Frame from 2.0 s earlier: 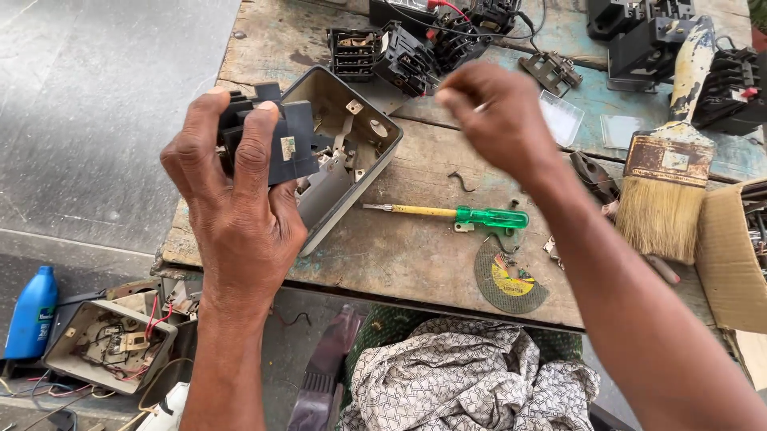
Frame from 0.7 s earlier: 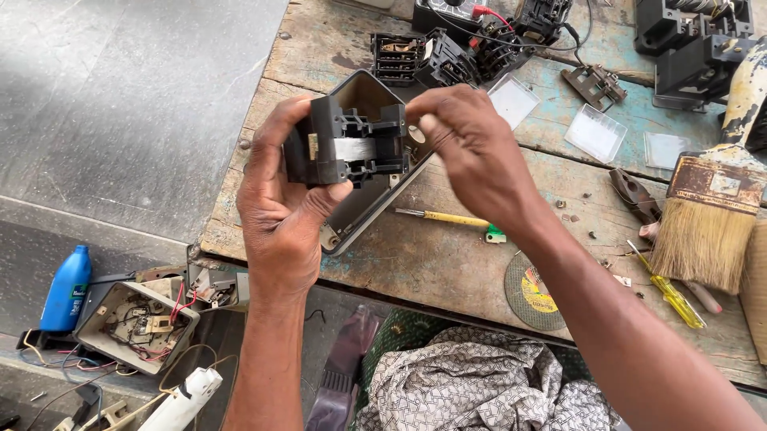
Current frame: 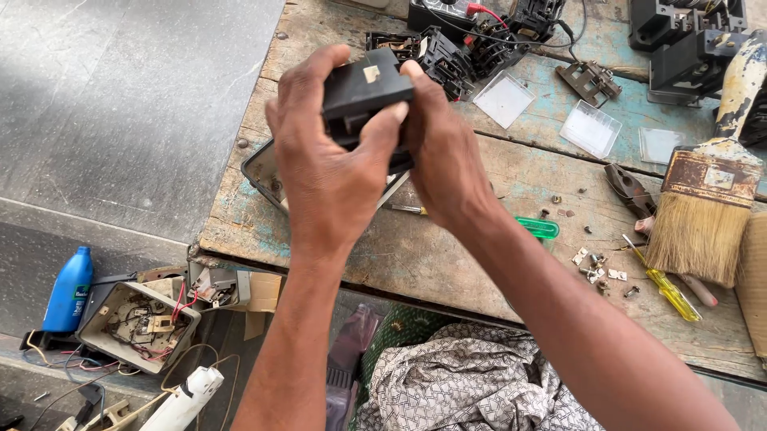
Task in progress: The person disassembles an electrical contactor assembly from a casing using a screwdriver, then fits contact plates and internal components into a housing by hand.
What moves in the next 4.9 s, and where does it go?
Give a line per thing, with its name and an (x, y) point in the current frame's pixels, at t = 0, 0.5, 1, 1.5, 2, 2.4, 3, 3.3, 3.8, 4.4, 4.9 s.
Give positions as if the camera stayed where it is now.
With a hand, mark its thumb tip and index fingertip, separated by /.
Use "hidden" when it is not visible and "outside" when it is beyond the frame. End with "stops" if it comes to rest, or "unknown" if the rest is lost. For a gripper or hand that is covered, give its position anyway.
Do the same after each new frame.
black plastic contactor housing: (366, 102) (352, 98) (338, 95) (324, 159) (407, 178) (436, 185) (556, 169) (536, 159) (574, 164) (604, 190) (698, 194)
grey open metal casing: (318, 168) (297, 168) (349, 184) (340, 181) (423, 195) (439, 209) (475, 192) (475, 192) (467, 189) (403, 189) (412, 186)
left hand: (390, 112)/(345, 54) (424, 91)/(414, 31) (349, 93)/(326, 54) (309, 140)/(304, 99) (415, 181)/(386, 139) (445, 189)/(417, 136) (571, 201)/(565, 115) (561, 200)/(532, 117) (538, 254)/(516, 121) (461, 223)/(429, 136) (521, 246)/(536, 206)
right hand: (418, 70)/(374, 91) (425, 57)/(383, 69) (358, 85)/(354, 83) (361, 159)/(368, 145) (434, 175)/(439, 164) (450, 208)/(433, 185) (588, 109)/(544, 109) (554, 130)/(551, 105) (633, 108)/(620, 102) (626, 147)/(628, 134) outside

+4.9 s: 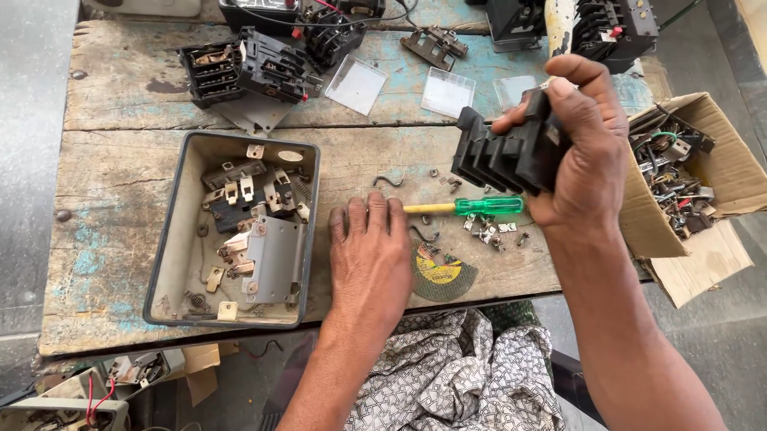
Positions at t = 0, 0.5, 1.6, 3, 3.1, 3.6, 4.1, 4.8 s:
black plastic contactor housing: (509, 150) (508, 160) (449, 248) (431, 262) (416, 271) (426, 250) (432, 248) (444, 257)
broken abrasive cutting disc: (440, 271) (440, 271) (365, 229) (354, 237) stops
left hand: (391, 239)/(391, 196) (410, 203)/(427, 187) (448, 298)/(394, 227) (403, 308)/(420, 225) (391, 309)/(405, 214) (396, 287)/(416, 198) (401, 275)/(400, 205) (413, 282)/(415, 226)
right hand: (550, 87)/(552, 66) (553, 106)/(550, 89) (475, 231)/(477, 197) (468, 284)/(486, 230) (451, 286)/(458, 240) (470, 263)/(465, 245) (526, 227)/(525, 217) (497, 233)/(499, 221)

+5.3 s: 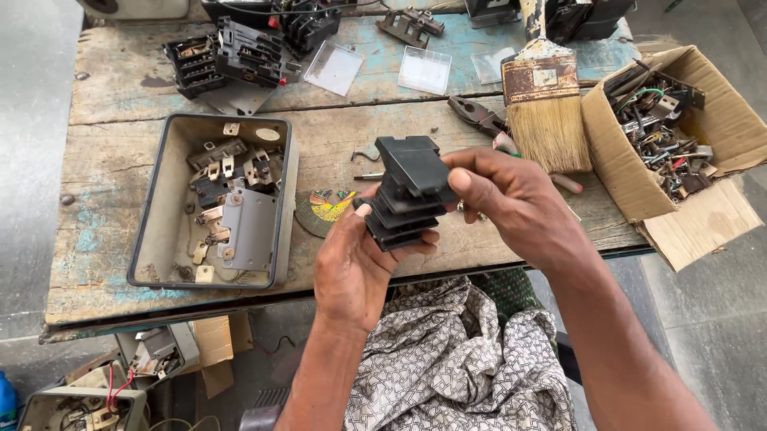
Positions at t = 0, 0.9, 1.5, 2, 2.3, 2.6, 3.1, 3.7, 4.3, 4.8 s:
black plastic contactor housing: (405, 192) (394, 192) (392, 189) (398, 187) (400, 187) (399, 189) (380, 187) (378, 188) (393, 216) (391, 214)
green-handled screwdriver: (374, 176) (374, 176) (374, 176) (374, 176) (374, 176) (374, 176) (454, 168) (472, 149) (458, 148) (443, 157)
left hand: (358, 208)/(395, 184) (365, 211)/(355, 187) (381, 215)/(350, 184) (393, 218)/(353, 180) (395, 221)/(356, 182) (397, 225)/(356, 187) (374, 216)/(341, 188) (378, 225)/(348, 185) (369, 257)/(369, 213) (367, 248)/(348, 184)
right hand: (457, 180)/(436, 171) (442, 192)/(432, 171) (403, 239)/(424, 163) (409, 239)/(426, 161) (412, 243)/(430, 160) (409, 244)/(433, 163) (461, 175)/(461, 151) (492, 158)/(493, 146) (474, 162)/(473, 146) (456, 178)/(464, 147)

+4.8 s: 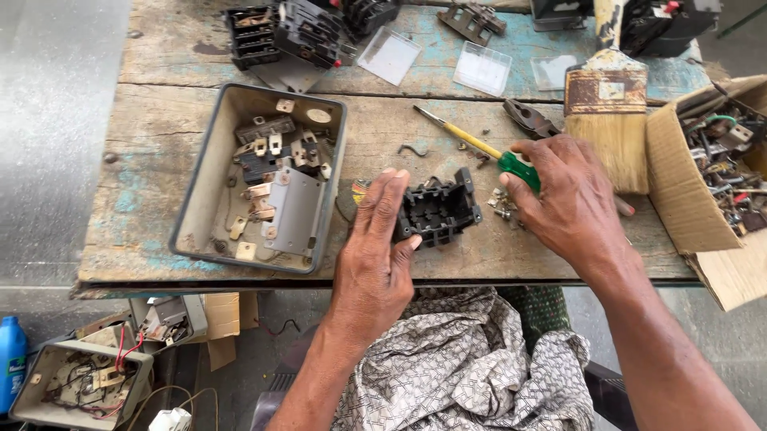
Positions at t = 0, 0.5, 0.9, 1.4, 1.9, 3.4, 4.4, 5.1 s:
black plastic contactor housing: (436, 210) (405, 229) stops
grey open metal casing: (261, 177) (261, 177) (265, 195) (246, 199) (220, 207) stops
green-handled screwdriver: (500, 157) (414, 182) stops
metal armature bar with cream prongs: (265, 128) (265, 128) (265, 128) (265, 128) (265, 128) (263, 148) (226, 122) (180, 125)
black ribbed terminal strip: (256, 165) (256, 165) (256, 165) (256, 165) (265, 179) (199, 204) stops
left hand: (411, 241)/(404, 175) (348, 261)/(347, 221) (249, 238)/(225, 200) (236, 238)/(226, 212) (216, 199)/(214, 183) (199, 164)/(203, 141) (178, 140)/(160, 124) (131, 142)/(103, 132)
right hand: (508, 180)/(519, 149) (383, 179)/(377, 155) (279, 187)/(257, 169) (267, 167)/(265, 135) (288, 197)/(273, 152) (253, 145)/(255, 133) (183, 92)/(192, 91) (214, 181)/(235, 172)

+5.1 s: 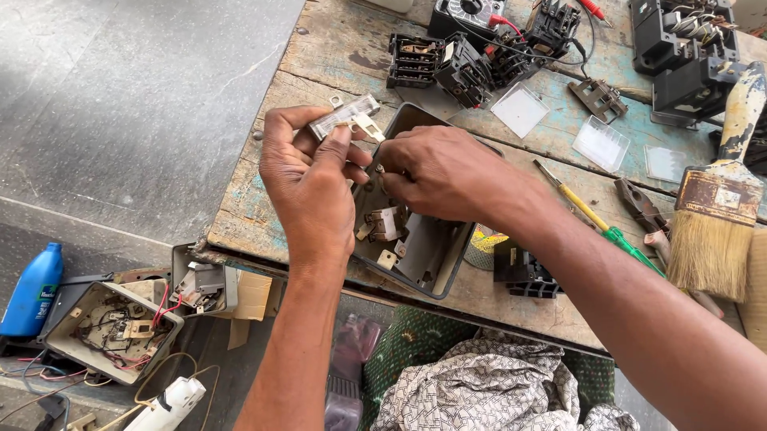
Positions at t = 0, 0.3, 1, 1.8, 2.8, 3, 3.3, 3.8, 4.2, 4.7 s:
metal armature bar with cream prongs: (344, 116) (348, 118) (358, 119) (369, 121) (397, 133) stops
cream slotted contact plate: hidden hidden hidden hidden (443, 131) (434, 125) (433, 138) (429, 147) stops
left hand: (344, 125)/(328, 111) (347, 128)/(331, 115) (356, 133)/(341, 117) (368, 141)/(365, 104) (395, 150)/(398, 117) stops
right hand: (386, 178)/(397, 175) (393, 185)/(414, 181) (399, 189)/(408, 178) (391, 179)/(397, 169) (456, 128)/(448, 106) (446, 121)/(441, 109) (433, 125)/(434, 120) (457, 173)/(453, 170) (460, 187)/(444, 165) (443, 166)/(423, 160)

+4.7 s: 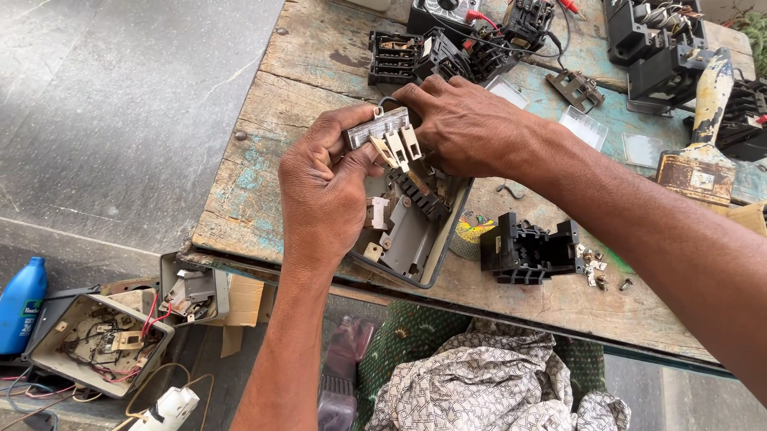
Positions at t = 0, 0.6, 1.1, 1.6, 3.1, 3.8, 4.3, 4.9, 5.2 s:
metal armature bar with cream prongs: (378, 127) (374, 124) (451, 132) (569, 210) (582, 224) (589, 218) (606, 205) (572, 225) (559, 224)
cream slotted contact plate: (410, 142) (411, 139) (489, 150) (603, 231) (590, 255) (593, 244) hidden hidden hidden
small metal clip: hidden (433, 144) (565, 133) (654, 197) hidden hidden hidden hidden hidden
left hand: (377, 145)/(377, 112) (374, 141)/(373, 108) (444, 151)/(449, 119) (559, 224)/(560, 198) (564, 240)/(580, 208) (593, 232)/(591, 219) (606, 217)/(605, 200) (548, 238)/(550, 217) (533, 232)/(539, 214)
right hand: (431, 161)/(410, 157) (436, 157)/(434, 152) (580, 122)/(576, 119) (666, 211)/(651, 202) (610, 240)/(587, 216) (609, 247)/(596, 212) (604, 227)/(603, 199) (576, 242)/(581, 212) (568, 241)/(575, 217)

